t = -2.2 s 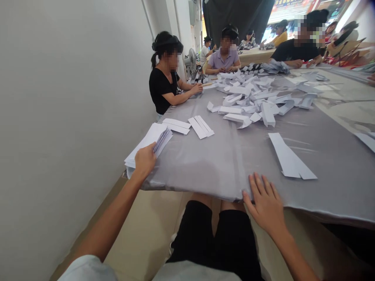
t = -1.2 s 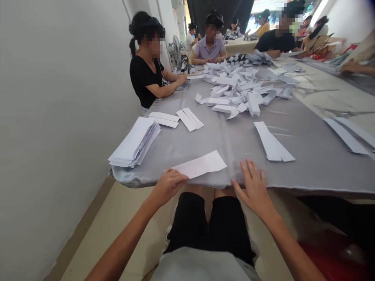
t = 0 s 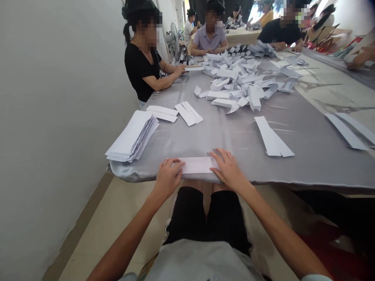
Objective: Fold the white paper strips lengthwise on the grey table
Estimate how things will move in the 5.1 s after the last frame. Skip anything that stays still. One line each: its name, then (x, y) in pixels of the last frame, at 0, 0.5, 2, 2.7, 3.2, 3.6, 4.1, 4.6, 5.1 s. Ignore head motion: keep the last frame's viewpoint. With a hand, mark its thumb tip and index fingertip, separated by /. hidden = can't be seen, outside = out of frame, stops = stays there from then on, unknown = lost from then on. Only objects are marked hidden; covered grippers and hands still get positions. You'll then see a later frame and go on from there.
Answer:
white paper strip: (195, 165) (197, 167) (195, 170) (207, 172) (208, 166) (207, 175) (208, 161) stops
left hand: (180, 169)/(185, 163) (180, 169)/(186, 164) (171, 170)/(168, 168) (182, 160)/(184, 156) (196, 172)/(194, 159) (181, 177)/(188, 171) (185, 158)/(188, 155) (188, 169)/(189, 158) (188, 178)/(191, 160)
right hand: (212, 166)/(210, 154) (212, 167)/(210, 166) (224, 170)/(221, 169) (226, 180)/(227, 179) (228, 174)/(226, 173) (231, 182)/(225, 174) (230, 158)/(232, 159) (211, 166)/(211, 152) (177, 174)/(182, 154)

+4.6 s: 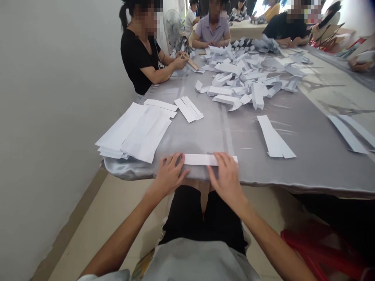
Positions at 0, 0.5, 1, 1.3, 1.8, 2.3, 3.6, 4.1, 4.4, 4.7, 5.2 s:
white paper strip: (204, 160) (206, 161) (203, 160) (210, 161) (208, 159) (203, 161) (208, 160) (206, 160) (214, 160) (214, 160) (208, 160)
left hand: (187, 169)/(188, 157) (187, 178)/(190, 158) (176, 178)/(186, 155) (178, 177)/(186, 155) (180, 175)/(187, 156) (177, 176)/(185, 156) (184, 174)/(187, 157) (182, 178)/(185, 155) (210, 183)/(206, 155) (201, 182)/(203, 156) (182, 179)/(186, 156)
right hand: (212, 166)/(212, 151) (175, 173)/(181, 153) (198, 175)/(204, 155) (223, 172)/(233, 154) (181, 170)/(193, 149) (197, 173)/(205, 153) (180, 175)/(188, 156) (219, 172)/(230, 154) (217, 172)/(229, 153) (219, 171)/(229, 153) (222, 169)/(231, 151)

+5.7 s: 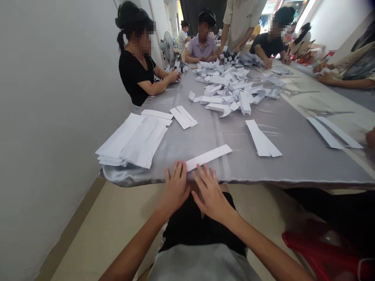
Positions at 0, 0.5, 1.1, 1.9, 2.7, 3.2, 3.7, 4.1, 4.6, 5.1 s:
white paper strip: (206, 158) (227, 153) (248, 144) stops
bunch of white paper strips: (144, 140) (144, 140) (144, 140) (145, 142) (155, 136) (122, 131) (124, 133) (126, 135) (126, 134) (129, 137)
left hand: (186, 183)/(187, 164) (183, 184)/(188, 171) (146, 168)/(145, 160) (140, 148)/(133, 144) (144, 144)/(144, 141) (121, 133)/(118, 142) unknown
right hand: (197, 189)/(193, 170) (220, 174)/(220, 175) (254, 169)/(249, 160) (245, 178)/(240, 173) (244, 178)/(239, 175) (244, 177)/(239, 174) (244, 177)/(239, 173) (244, 177)/(239, 173) (244, 177)/(239, 173) (231, 211)/(222, 205)

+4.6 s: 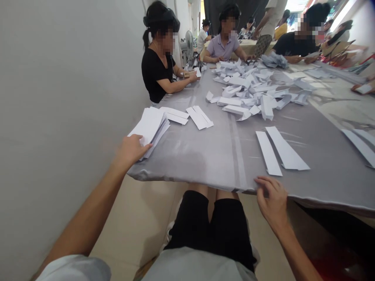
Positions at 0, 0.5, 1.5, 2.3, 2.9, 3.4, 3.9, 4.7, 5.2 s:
white paper strip: hidden (145, 110) (204, 154) (206, 153) (206, 155) (213, 168) (222, 178) (217, 180) (217, 180)
left hand: (151, 144)/(143, 140) (148, 134)/(149, 133) (197, 172)/(199, 169) (194, 168)/(192, 156) (196, 173)/(192, 157) (198, 184)/(201, 168) (190, 188)/(213, 177) (202, 187)/(207, 173) (195, 187)/(200, 171)
right hand: (260, 186)/(255, 181) (243, 220)/(233, 211) (256, 272)/(238, 247) (257, 268)/(237, 237) (257, 275)/(235, 250) (258, 274)/(235, 243) (256, 265)/(242, 257) (228, 191)/(227, 172) (235, 188)/(229, 175)

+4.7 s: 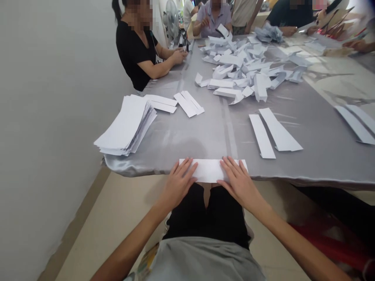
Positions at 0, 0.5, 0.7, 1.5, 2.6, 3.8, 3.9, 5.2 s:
white paper strip: (210, 170) (209, 170) (212, 166) (204, 136) (197, 136) (199, 138) (200, 137) (203, 133)
left hand: (194, 179)/(199, 164) (187, 179)/(191, 163) (182, 172)/(179, 152) (208, 118)/(201, 113) (204, 114)/(202, 112) (210, 124)/(210, 122) (208, 120)/(208, 119) (203, 114)/(201, 114)
right hand: (221, 180)/(219, 162) (228, 176)/(222, 164) (233, 175)/(228, 162) (216, 122)/(212, 127) (202, 117)/(205, 122) (213, 109)/(216, 121) (209, 111)/(213, 122) (210, 116)/(210, 123)

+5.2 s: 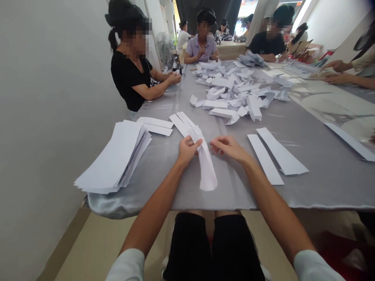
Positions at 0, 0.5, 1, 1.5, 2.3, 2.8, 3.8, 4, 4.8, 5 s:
white paper strip: (204, 158) (205, 159) (194, 154) (193, 154) (201, 164) (217, 145) (223, 134) (221, 133) (206, 144) (207, 145)
left hand: (203, 139)/(200, 137) (208, 142)/(205, 141) (194, 135)/(191, 139) (190, 134)/(188, 137) (214, 151)/(207, 152) (213, 150)/(209, 155) (200, 138)/(199, 137) (197, 138)/(193, 135) (186, 141)/(182, 134) (189, 143)/(188, 137)
right hand: (211, 141)/(211, 148) (204, 144)/(210, 153) (197, 165)/(205, 172) (200, 176)/(209, 180) (207, 142)/(209, 148) (226, 128)/(228, 135) (241, 124)/(240, 131) (238, 126)/(240, 130) (222, 136)/(225, 134) (231, 133)/(231, 132)

